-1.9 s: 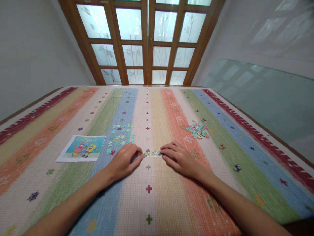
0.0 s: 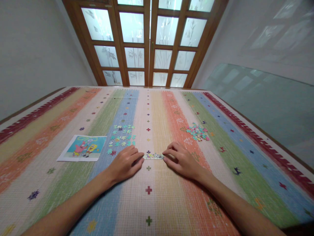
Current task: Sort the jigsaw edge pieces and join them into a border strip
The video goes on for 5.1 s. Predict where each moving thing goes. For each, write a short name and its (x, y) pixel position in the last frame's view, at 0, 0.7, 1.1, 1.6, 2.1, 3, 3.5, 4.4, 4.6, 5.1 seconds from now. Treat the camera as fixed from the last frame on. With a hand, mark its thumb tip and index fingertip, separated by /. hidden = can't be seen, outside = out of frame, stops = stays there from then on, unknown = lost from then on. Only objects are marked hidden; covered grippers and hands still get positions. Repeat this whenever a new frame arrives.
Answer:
left hand: (143, 159)/(145, 158) (122, 148)/(126, 146) (120, 144)/(123, 143) (124, 138)/(123, 138) (123, 138)/(122, 138) (119, 137)/(122, 137) (111, 135)/(115, 134) (114, 137)/(116, 132) (117, 137)/(119, 131) (122, 134)/(122, 131)

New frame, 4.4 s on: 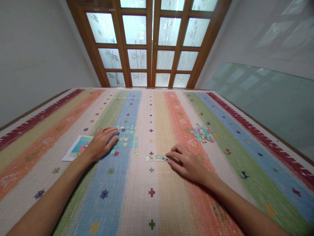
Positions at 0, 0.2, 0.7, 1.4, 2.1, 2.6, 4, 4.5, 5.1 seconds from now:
joined strip of jigsaw edge pieces: (158, 158) (158, 158) (158, 158) (158, 158) (158, 158) (158, 158) (156, 163) stops
pale patterned jigsaw edge piece: (148, 159) (148, 159) (148, 159) (148, 159) (148, 159) (148, 159) (146, 163) stops
pale green jigsaw edge piece: hidden hidden hidden (124, 133) (142, 153) (145, 157) (142, 163) stops
left hand: (117, 138)/(119, 133) (119, 138)/(122, 131) (125, 135)/(125, 131) (123, 133)/(124, 133) (140, 154)/(141, 155) (143, 160)/(144, 161) (142, 165)/(147, 161) (143, 167)/(148, 162) (144, 167)/(150, 162)
right hand: (170, 160)/(166, 159) (170, 160)/(167, 159) (170, 160)/(167, 159) (170, 160)/(166, 159) (170, 160)/(166, 159) (170, 160)/(166, 159) (167, 165)/(164, 163) stops

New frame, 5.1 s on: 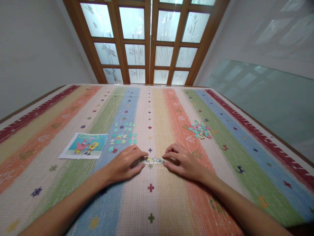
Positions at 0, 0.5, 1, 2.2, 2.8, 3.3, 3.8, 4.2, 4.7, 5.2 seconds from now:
left hand: (143, 163)/(149, 158) (140, 163)/(147, 158) (142, 163)/(149, 158) (127, 144)/(128, 142) (134, 152)/(133, 152) (135, 152)/(134, 151) (130, 151)/(129, 149) (110, 140)/(113, 136) (114, 138)/(114, 139) (123, 138)/(125, 136)

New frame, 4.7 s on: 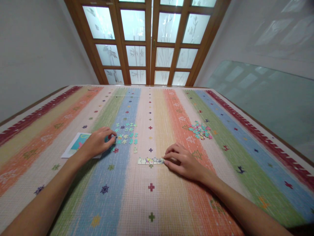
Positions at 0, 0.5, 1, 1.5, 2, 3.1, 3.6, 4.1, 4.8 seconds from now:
left hand: (115, 137)/(116, 139) (124, 138)/(126, 136) (125, 139)/(126, 138) (125, 139)/(126, 138) (124, 138)/(125, 138) (127, 138)/(128, 136) (130, 136)/(131, 136) (128, 133)/(128, 136) (120, 138)/(125, 136)

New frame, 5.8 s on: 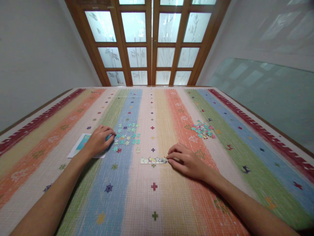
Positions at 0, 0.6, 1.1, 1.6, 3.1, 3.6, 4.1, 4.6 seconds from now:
left hand: (114, 136)/(115, 138) (111, 137)/(113, 139) (116, 136)/(119, 131) (111, 136)/(119, 131) (114, 136)/(121, 131) (112, 135)/(120, 131) (113, 135)/(119, 130) (114, 135)/(117, 124)

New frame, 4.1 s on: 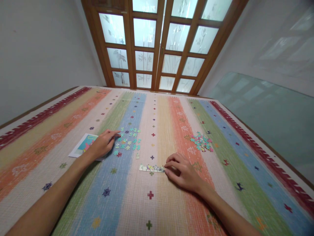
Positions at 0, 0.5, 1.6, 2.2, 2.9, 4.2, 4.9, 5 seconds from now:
turquoise jigsaw edge piece: hidden hidden hidden (130, 142) (152, 162) (167, 170) stops
left hand: (114, 138)/(121, 134) (116, 138)/(120, 128) (113, 140)/(121, 130) (128, 144)/(130, 143) (151, 163)/(153, 162) (145, 171)/(145, 166) (144, 169)/(143, 168) (145, 169)/(143, 168)
right hand: (167, 169)/(166, 169) (172, 171)/(166, 169) (173, 172)/(165, 168) (172, 170)/(166, 168) (167, 170)/(165, 166) (170, 172)/(167, 169) stops

